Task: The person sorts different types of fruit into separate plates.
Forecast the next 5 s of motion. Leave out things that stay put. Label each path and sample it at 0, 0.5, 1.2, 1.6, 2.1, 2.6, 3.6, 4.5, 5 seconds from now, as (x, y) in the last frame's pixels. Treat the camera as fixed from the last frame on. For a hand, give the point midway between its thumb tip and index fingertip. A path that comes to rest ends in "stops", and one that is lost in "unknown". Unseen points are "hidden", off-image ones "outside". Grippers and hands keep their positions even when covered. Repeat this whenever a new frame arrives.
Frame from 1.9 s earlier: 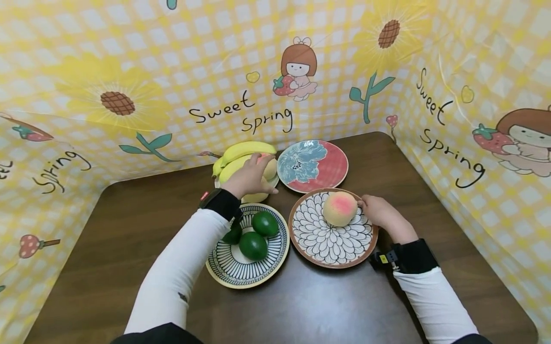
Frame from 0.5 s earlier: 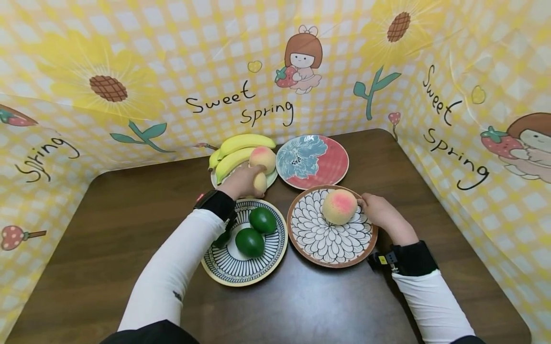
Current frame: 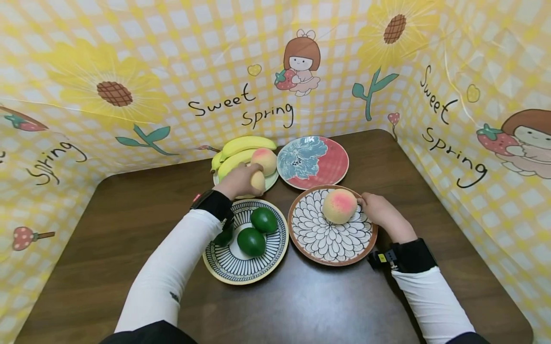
yellow-pink peach: (254, 181) (255, 176) (294, 187) (306, 221) (315, 231) (318, 231) (319, 227) (315, 215) (314, 213)
left hand: (254, 181) (255, 175) (294, 191) (307, 223) (315, 233) (318, 233) (318, 230) (311, 216) (311, 208)

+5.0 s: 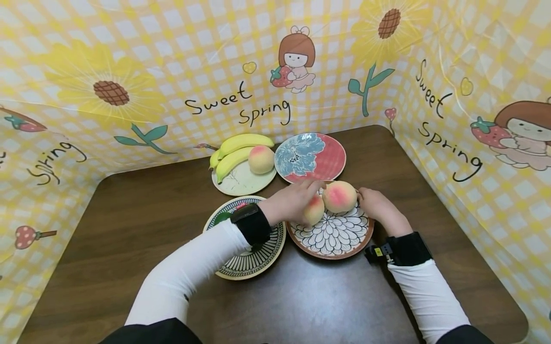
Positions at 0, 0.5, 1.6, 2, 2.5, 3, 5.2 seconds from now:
yellow-pink peach: (261, 160) (261, 160) (263, 159) (264, 160) (266, 160) (266, 158) (344, 209)
left hand: (308, 204) (288, 163) (259, 159) (260, 161) (263, 159) (264, 158) (341, 215)

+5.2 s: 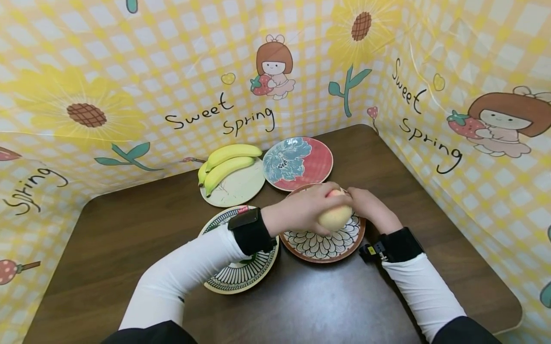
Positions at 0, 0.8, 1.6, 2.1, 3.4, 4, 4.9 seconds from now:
yellow-pink peach: (334, 211) (333, 236) stops
left hand: (332, 218) (330, 242) (329, 242) (332, 240) (223, 148) stops
right hand: (336, 197) (337, 195) (337, 195) (337, 195) (327, 165) (319, 167) (318, 164)

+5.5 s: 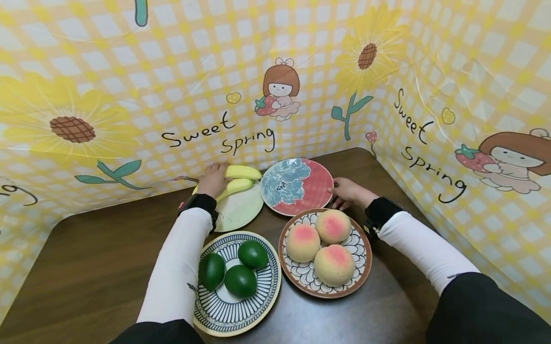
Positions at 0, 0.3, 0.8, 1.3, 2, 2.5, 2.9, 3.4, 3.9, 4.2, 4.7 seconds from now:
yellow banana: (234, 171) (234, 169) (253, 158) (298, 177) (304, 197) stops
left hand: (222, 170) (222, 167) (240, 161) (283, 177) (291, 197) (287, 196) (250, 177) (219, 187) (218, 189) (218, 187) (221, 184)

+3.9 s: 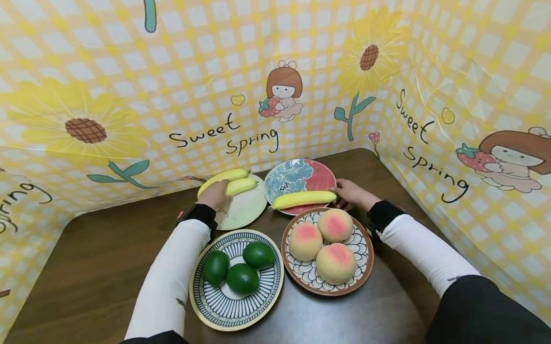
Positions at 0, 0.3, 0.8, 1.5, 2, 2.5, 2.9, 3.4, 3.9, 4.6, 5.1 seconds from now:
yellow banana: (233, 187) (234, 186) (236, 182) (253, 168) (271, 163) (289, 172) (289, 182) (294, 184) stops
left hand: (223, 189) (223, 187) (225, 184) (241, 168) (258, 164) (275, 172) (277, 180) (284, 182) (287, 181) (267, 175) (220, 182)

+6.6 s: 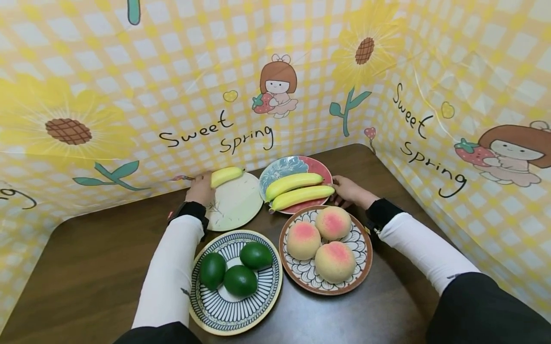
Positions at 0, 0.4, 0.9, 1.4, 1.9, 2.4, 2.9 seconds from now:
yellow banana: (219, 178) (228, 172) (254, 163) (279, 165) (285, 167) (286, 168) hidden
left hand: (205, 179) (213, 173) (239, 165) (264, 165) (271, 166) (273, 167) unknown

